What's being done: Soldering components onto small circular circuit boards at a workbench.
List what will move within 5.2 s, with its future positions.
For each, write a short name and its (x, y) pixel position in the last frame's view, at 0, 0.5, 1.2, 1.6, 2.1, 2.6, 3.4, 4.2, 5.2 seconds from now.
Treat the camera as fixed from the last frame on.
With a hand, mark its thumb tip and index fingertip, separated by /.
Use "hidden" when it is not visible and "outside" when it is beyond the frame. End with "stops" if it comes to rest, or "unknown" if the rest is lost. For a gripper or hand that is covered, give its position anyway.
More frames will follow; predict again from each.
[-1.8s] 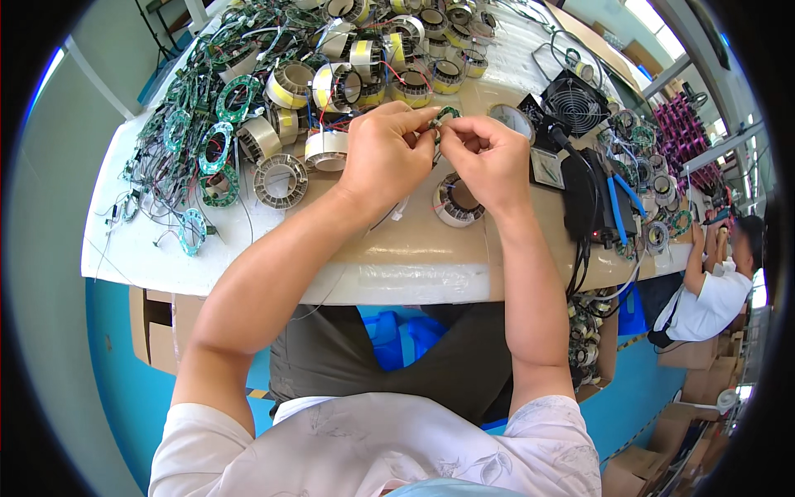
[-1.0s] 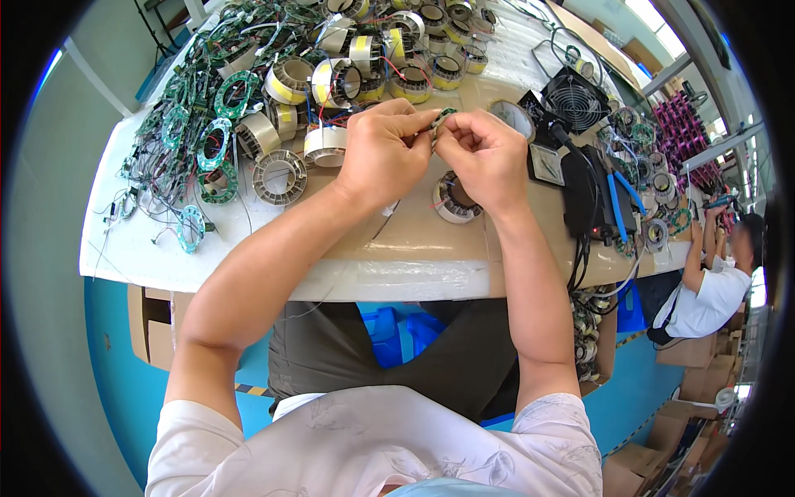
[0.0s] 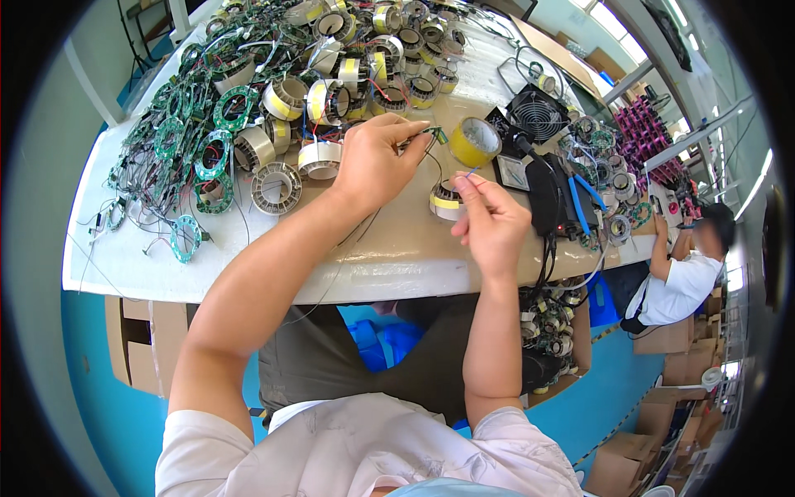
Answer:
green ring circuit board: (436, 134) (427, 129) (435, 129) (437, 131) (432, 138) (436, 138) (436, 129) (438, 118) (446, 144)
yellow-taped motor stator: (448, 200) (435, 191) (426, 189) (427, 188) (428, 190) (426, 188) (421, 187) (430, 166) (438, 177)
left hand: (427, 139)/(426, 124) (419, 137)/(425, 120) (415, 138)/(422, 125) (417, 138)/(424, 125) (422, 138)/(420, 132) (421, 137)/(419, 135) (420, 132)/(417, 132) (431, 138)/(437, 127) (438, 165)/(450, 153)
right hand: (461, 181)/(461, 175) (438, 149)/(430, 147) (429, 149)/(423, 144) (430, 148)/(424, 144) (436, 147)/(435, 136) (436, 146)/(439, 127) (435, 141)/(438, 143) (449, 136)/(448, 136) (462, 137)/(453, 135)

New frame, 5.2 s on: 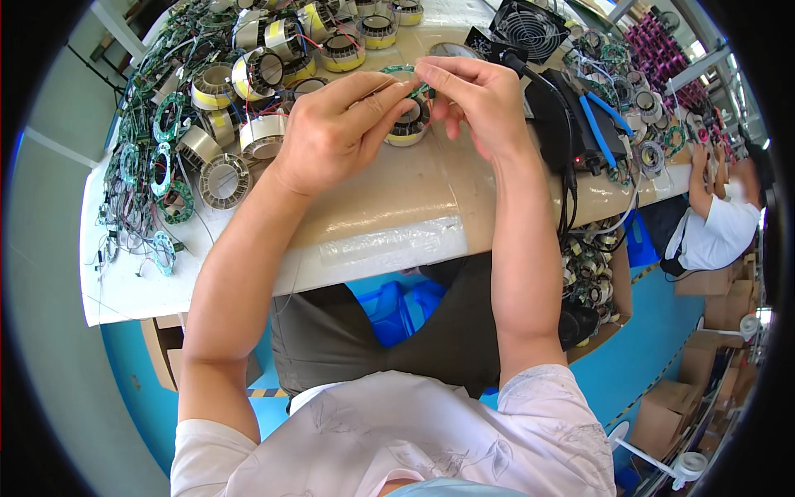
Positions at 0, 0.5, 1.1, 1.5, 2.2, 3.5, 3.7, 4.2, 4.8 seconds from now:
soldering iron: (513, 61) (513, 61) (513, 61) (513, 61) (513, 61) (515, 65) (520, 66) (532, 120) (497, 140)
thin solder wire: (299, 263) (303, 259) (311, 240) (316, 229) (315, 238) (305, 246) (309, 244) (316, 226) (320, 221)
left hand: (400, 106)/(408, 88) (353, 77)/(346, 66) (372, 86)/(361, 83) (373, 85)/(367, 81) (383, 90)/(374, 87) (389, 87)/(378, 86) (389, 86)/(380, 87) (383, 85)/(375, 84) (379, 84)/(372, 83)
right hand: (424, 68)/(418, 68) (425, 69)/(421, 65) (425, 71)/(420, 64) (427, 68)/(421, 63) (429, 68)/(421, 64) (525, 65)/(511, 77) (536, 66)/(517, 74) (571, 142)/(559, 132) (530, 147)/(518, 139)

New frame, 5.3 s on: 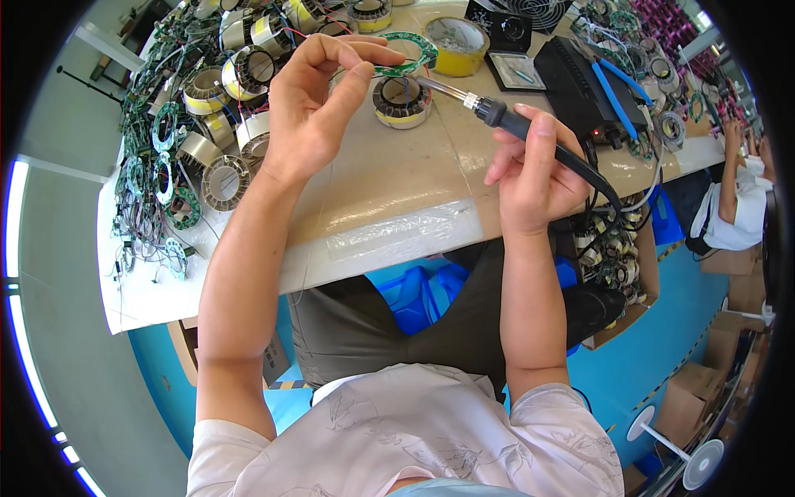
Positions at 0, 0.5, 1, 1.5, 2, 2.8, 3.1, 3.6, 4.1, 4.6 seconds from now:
soldering iron: (494, 113) (497, 111) (501, 110) (484, 73) (373, 26) (427, 3) (512, 57) (522, 97) stops
thin solder wire: (319, 217) (319, 218) (320, 216) (306, 250) (308, 255) (311, 245) (317, 229) (328, 208) stops
right hand: (538, 119)/(521, 110) (539, 119)/(525, 111) (546, 116)/(526, 109) (483, 92)/(482, 63) (416, 75)/(407, 32) (454, 62)/(442, 31) (540, 98)/(534, 59) (561, 102)/(538, 89) (554, 100)/(533, 88) (552, 98)/(532, 86)

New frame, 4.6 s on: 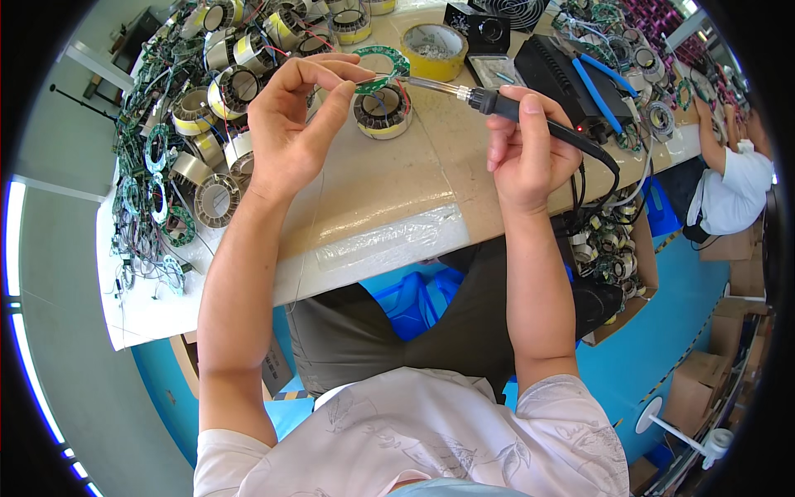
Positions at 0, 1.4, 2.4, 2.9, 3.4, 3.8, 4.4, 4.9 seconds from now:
green ring circuit board: (378, 68) (378, 68) (381, 72) (405, 60) outside hidden hidden hidden
yellow-taped motor stator: (383, 111) (383, 111) (383, 111) (407, 110) (571, 23) hidden hidden hidden
soldering iron: (487, 101) (486, 101) (521, 46) (508, 13) stops
thin solder wire: (316, 217) (314, 222) (305, 277) (327, 263) (300, 238) (307, 262) hidden hidden
left hand: (349, 90)/(343, 89) (350, 89)/(342, 90) (357, 92)/(350, 95) (378, 75)/(371, 75) (286, 63)/(288, 70) (316, 62)/(317, 68) (361, 110)/(390, 107) (312, 106)/(338, 99)
right hand: (528, 98)/(507, 88) (528, 101)/(507, 91) (525, 53)/(509, 68) (393, 104)/(414, 97) outside/(589, 3) (647, 41)/(656, 43) (386, 28)/(381, 15) (361, 48)/(374, 31)

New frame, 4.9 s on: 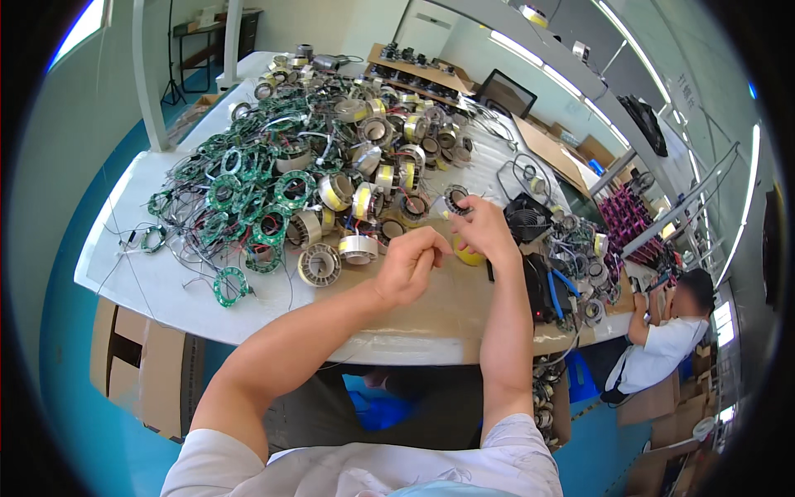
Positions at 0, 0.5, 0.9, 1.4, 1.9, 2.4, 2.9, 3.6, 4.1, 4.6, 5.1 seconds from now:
yellow-taped motor stator: (457, 201) (483, 202) (441, 244) (443, 248) (438, 257) (448, 262) (454, 258) (452, 265) stops
green ring circuit board: hidden hidden hidden hidden hidden (435, 106) (414, 29) (446, 244) (454, 236) (450, 237) (435, 226)
thin solder wire: hidden hidden hidden hidden hidden hidden hidden (364, 311) (366, 319) (364, 325) (357, 329)
left hand: (428, 245)/(447, 251) (429, 246)/(444, 244) (419, 191)/(426, 185) (349, 120)/(357, 113) (337, 95)/(340, 92) (414, 118)/(424, 111) (390, 51)/(402, 29) (430, 242)/(444, 238) (445, 242)/(448, 242) (446, 244)/(437, 240) (437, 234)/(430, 225)
right hand: (452, 218)/(460, 209) (470, 213)/(482, 207) (440, 262)/(449, 250) (447, 266)/(452, 249) (436, 275)/(442, 256) (453, 278)/(451, 261) (460, 275)/(453, 260) (481, 264)/(466, 260) (458, 242)/(462, 233) (465, 246)/(466, 229) (442, 273)/(456, 233)

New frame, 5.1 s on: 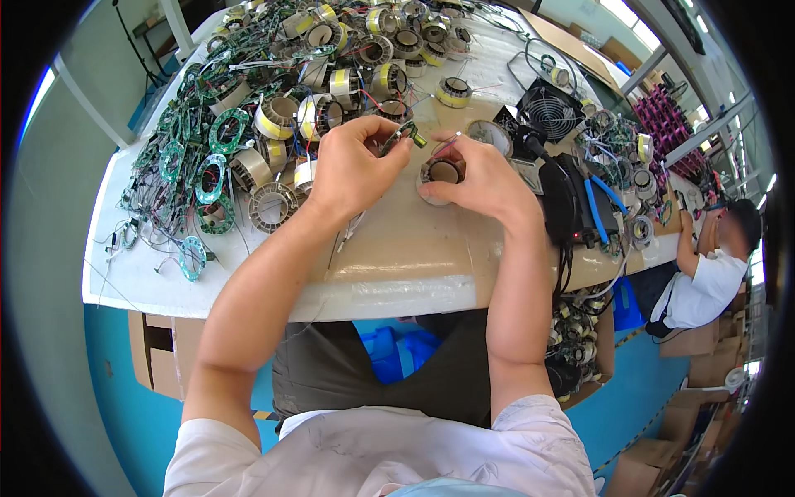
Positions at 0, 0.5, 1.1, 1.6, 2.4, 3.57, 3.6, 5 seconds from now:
yellow-taped motor stator: (440, 180) (442, 204) (440, 204) (438, 204) (439, 204) (436, 205) (436, 205) (458, 167)
green ring circuit board: (402, 134) (411, 141) (410, 136) (414, 132) (419, 135) stops
thin solder wire: (327, 283) (330, 288) (334, 287) (328, 305) (328, 308) (331, 304) stops
left hand: (406, 144)/(397, 135) (411, 147)/(408, 132) (402, 142)/(401, 123) (402, 144)/(406, 121) (403, 147)/(413, 129) (404, 150)/(409, 128) (404, 150)/(409, 128) (419, 144)/(419, 121)
right hand: (425, 193)/(441, 139) (451, 157)/(444, 144) (420, 147)/(413, 142) (417, 146)/(416, 140) (420, 148)/(418, 142) (417, 153)/(418, 146) (417, 153)/(417, 147) (473, 141)/(464, 142)

